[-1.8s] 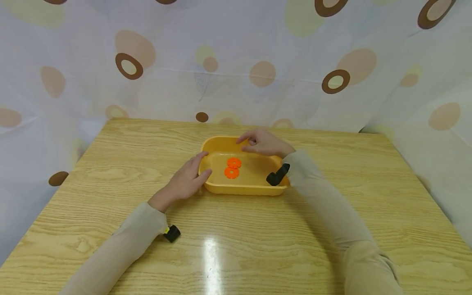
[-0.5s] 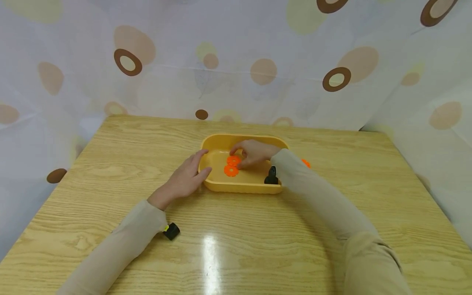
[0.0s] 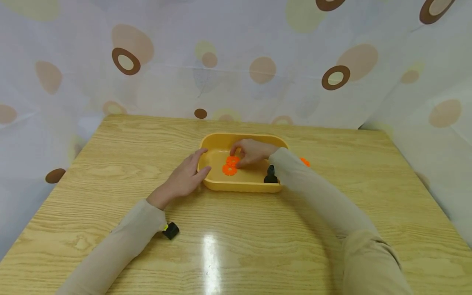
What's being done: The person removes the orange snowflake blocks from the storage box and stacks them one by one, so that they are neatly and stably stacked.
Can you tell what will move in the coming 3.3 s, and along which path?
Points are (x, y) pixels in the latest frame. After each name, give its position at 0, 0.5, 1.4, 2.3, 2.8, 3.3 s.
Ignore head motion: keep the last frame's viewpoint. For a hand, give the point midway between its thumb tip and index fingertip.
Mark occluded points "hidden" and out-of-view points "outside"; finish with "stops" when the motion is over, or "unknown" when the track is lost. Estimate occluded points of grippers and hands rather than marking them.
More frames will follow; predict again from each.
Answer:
orange snowflake block: (233, 161) (233, 163) (234, 155) (243, 144) (258, 141) (278, 141)
right hand: (240, 161) (240, 163) (241, 156) (249, 147) (263, 143) (283, 143)

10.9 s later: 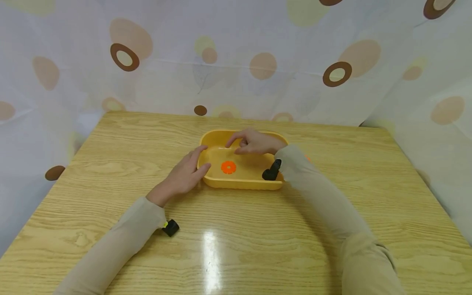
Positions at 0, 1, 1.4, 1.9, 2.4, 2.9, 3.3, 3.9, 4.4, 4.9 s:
orange snowflake block: (229, 167) (229, 167) (231, 167) (233, 167) (231, 167) (229, 154) (229, 144) (241, 120) (267, 117) (286, 128)
right hand: (236, 150) (233, 166) (236, 166) (238, 164) (238, 162) (237, 151) (238, 140) (253, 119) (278, 117) (297, 128)

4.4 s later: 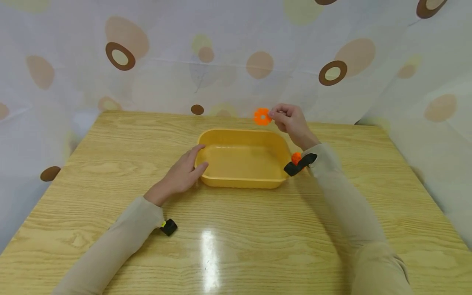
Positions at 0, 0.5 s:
orange snowflake block: (263, 116) (282, 127)
right hand: (274, 116) (293, 127)

